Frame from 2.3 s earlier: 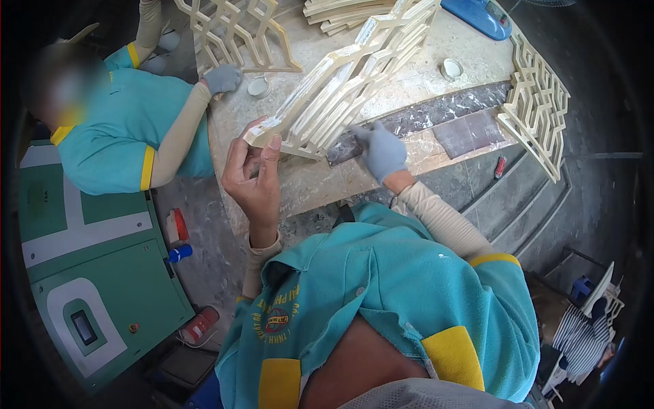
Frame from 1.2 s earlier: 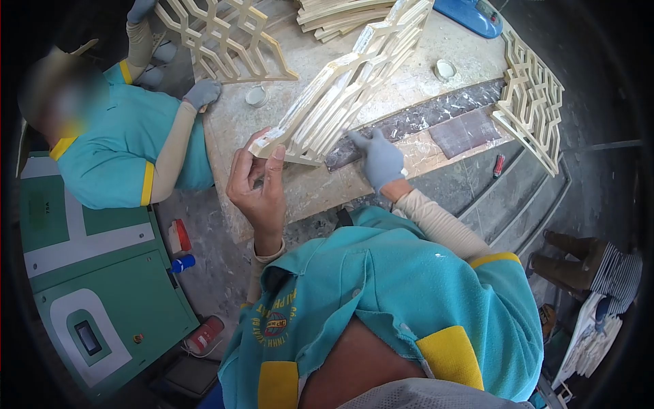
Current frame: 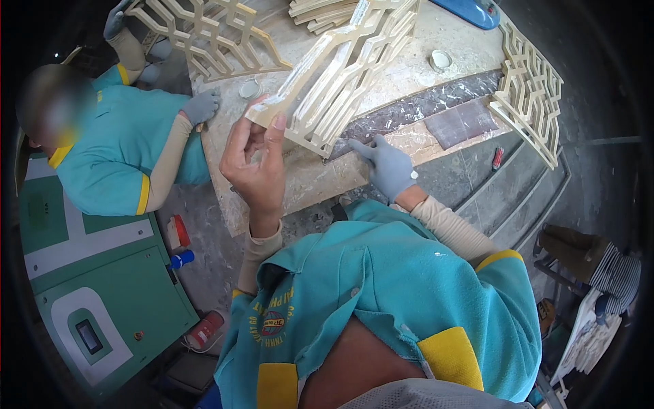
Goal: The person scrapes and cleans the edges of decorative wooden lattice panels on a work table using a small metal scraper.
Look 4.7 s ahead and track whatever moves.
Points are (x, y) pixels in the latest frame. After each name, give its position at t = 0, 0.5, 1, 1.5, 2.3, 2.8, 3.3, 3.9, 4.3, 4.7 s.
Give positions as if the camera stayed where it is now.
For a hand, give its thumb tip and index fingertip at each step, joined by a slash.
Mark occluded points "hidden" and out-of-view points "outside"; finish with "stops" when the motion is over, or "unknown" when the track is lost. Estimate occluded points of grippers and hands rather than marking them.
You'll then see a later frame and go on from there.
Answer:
wooden lattice panel: (339, 70) (328, 72) (326, 72) (328, 71) (345, 67) (364, 72) (407, 88) (415, 115) (388, 133) (393, 126)
small metal scraper: (345, 149) (337, 157) (335, 158) (336, 155) (338, 151) (426, 145) (425, 194) (455, 169) (427, 158) (412, 161)
left hand: (280, 118)/(264, 99) (259, 108)/(248, 91) (259, 108)/(247, 93) (257, 106)/(246, 91) (282, 120)/(267, 101) (284, 109)/(275, 89) (318, 147)/(303, 130) (329, 203)/(309, 175) (293, 221)/(277, 200) (293, 212)/(277, 191)
right hand: (367, 162)/(352, 145) (355, 164)/(334, 148) (353, 165)/(333, 150) (357, 162)/(340, 144) (359, 154)/(342, 137) (425, 149)/(418, 129) (435, 196)/(423, 179) (458, 179)/(453, 159) (422, 159)/(405, 136) (406, 160)/(394, 138)

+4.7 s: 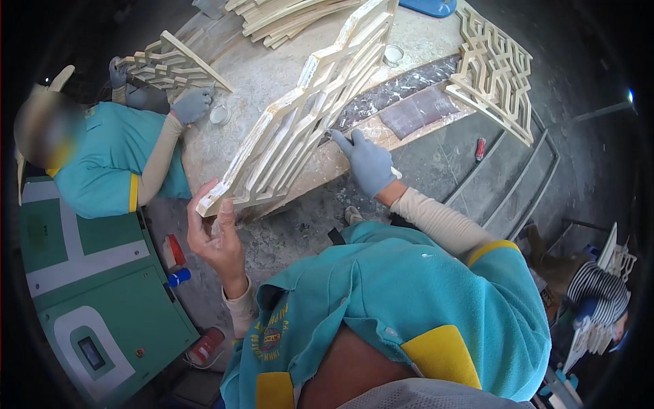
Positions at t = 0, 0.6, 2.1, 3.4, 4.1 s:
wooden lattice panel: (309, 115) (310, 115) (337, 95) (327, 91) (328, 93)
small metal scraper: (360, 151) (375, 139) (367, 118) (366, 122) (360, 115)
left hand: (225, 199)/(213, 183) (247, 205)/(232, 191) (248, 205)/(233, 192) (235, 194)/(218, 182) (239, 198)/(225, 186)
right hand: (355, 152)/(338, 131) (369, 139)/(354, 122) (369, 117)/(355, 109) (373, 133)/(360, 114) (363, 118)/(348, 109)

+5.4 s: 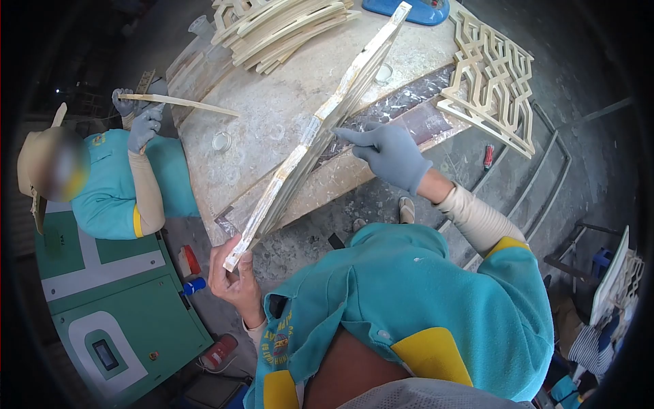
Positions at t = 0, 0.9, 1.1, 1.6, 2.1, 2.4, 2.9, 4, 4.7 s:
wooden lattice panel: (317, 135) (314, 129) (311, 128) (310, 128) (313, 132) (313, 129) (299, 134) (292, 130) (287, 130)
small metal scraper: (353, 143) (372, 157) (378, 166) (357, 148) (350, 131) (353, 129) (405, 95) (383, 107) (364, 103)
left hand: (248, 248)/(234, 236) (242, 245)/(230, 232) (241, 243)/(228, 231) (239, 241)/(227, 229) (244, 244)/(231, 232) (244, 242)/(231, 229) (213, 240)/(202, 232) (188, 233)/(185, 226) (186, 226)/(184, 221)
right hand: (359, 146)/(340, 130) (354, 139)/(346, 139) (362, 152)/(352, 161) (366, 161)/(348, 140) (355, 139)/(335, 119) (359, 137)/(339, 120) (412, 98)/(402, 93) (390, 111)/(378, 106) (381, 105)/(353, 100)

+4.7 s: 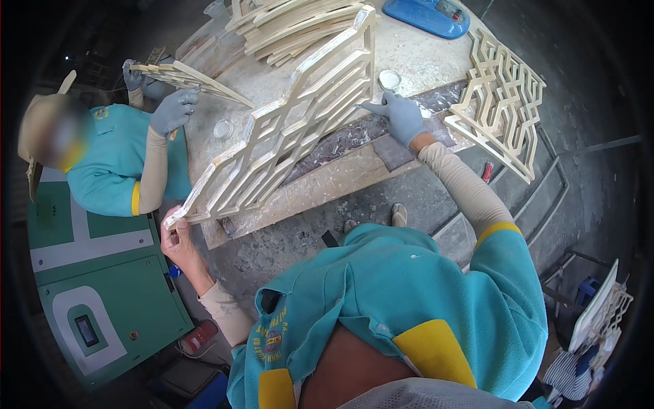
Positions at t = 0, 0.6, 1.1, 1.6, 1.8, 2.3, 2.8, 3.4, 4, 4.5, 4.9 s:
small metal scraper: (372, 109) (352, 127) (344, 135) (342, 140) (343, 137) (346, 137) (342, 143) (351, 125) (367, 113) (401, 86) (395, 83)
right hand: (389, 113)/(361, 105) (359, 138)/(345, 121) (353, 142)/(341, 128) (348, 147)/(336, 134) (350, 146)/(341, 138) (349, 145)/(338, 132) (346, 147)/(335, 135) (360, 133)/(348, 120) (373, 130)/(362, 109) (408, 90)/(407, 90) (401, 85)/(404, 82)

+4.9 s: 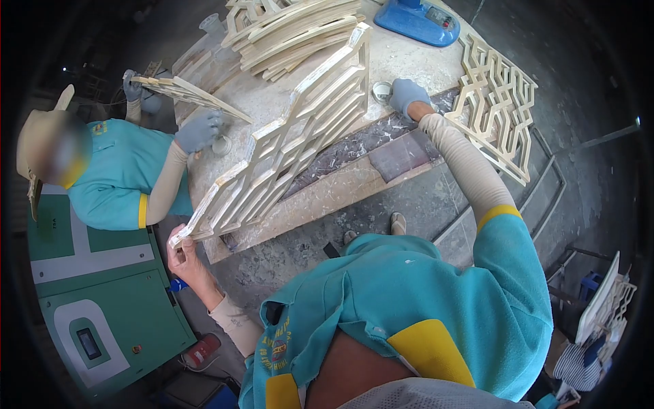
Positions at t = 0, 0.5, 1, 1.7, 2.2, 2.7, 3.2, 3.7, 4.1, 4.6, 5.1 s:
small metal scraper: (388, 95) (396, 109) (392, 124) (374, 147) (362, 127) (357, 134) (373, 121) (374, 135) (373, 139) (353, 131) (341, 143)
right hand: (394, 96)/(397, 93) (400, 116)/(391, 109) (386, 126)/(361, 114) (368, 145)/(350, 129) (367, 141)/(353, 123) (363, 145)/(350, 132) (374, 129)/(370, 115) (375, 139)/(365, 127) (366, 138)/(346, 117) (361, 143)/(345, 123) (354, 152)/(335, 132)

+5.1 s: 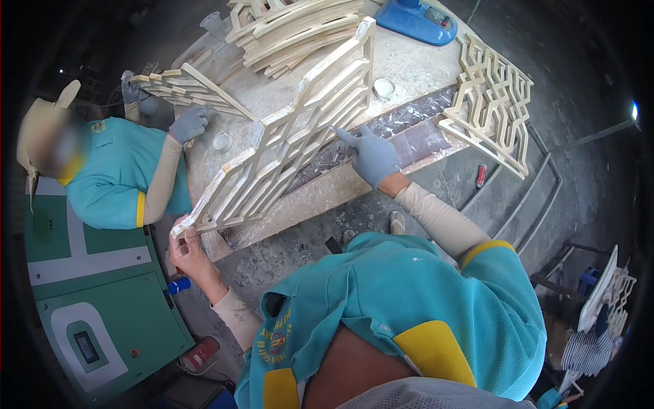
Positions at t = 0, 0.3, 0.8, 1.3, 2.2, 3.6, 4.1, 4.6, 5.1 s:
small metal scraper: (345, 136) (350, 127) (347, 134) (344, 141) (355, 124) (391, 91) (384, 103) (368, 97) (356, 108)
right hand: (358, 145)/(339, 125) (363, 144)/(349, 120) (356, 147)/(337, 130) (355, 148)/(339, 132) (368, 136)/(351, 116) (393, 91)/(399, 89) (400, 110)/(387, 103) (395, 100)/(362, 97) (378, 112)/(351, 107)

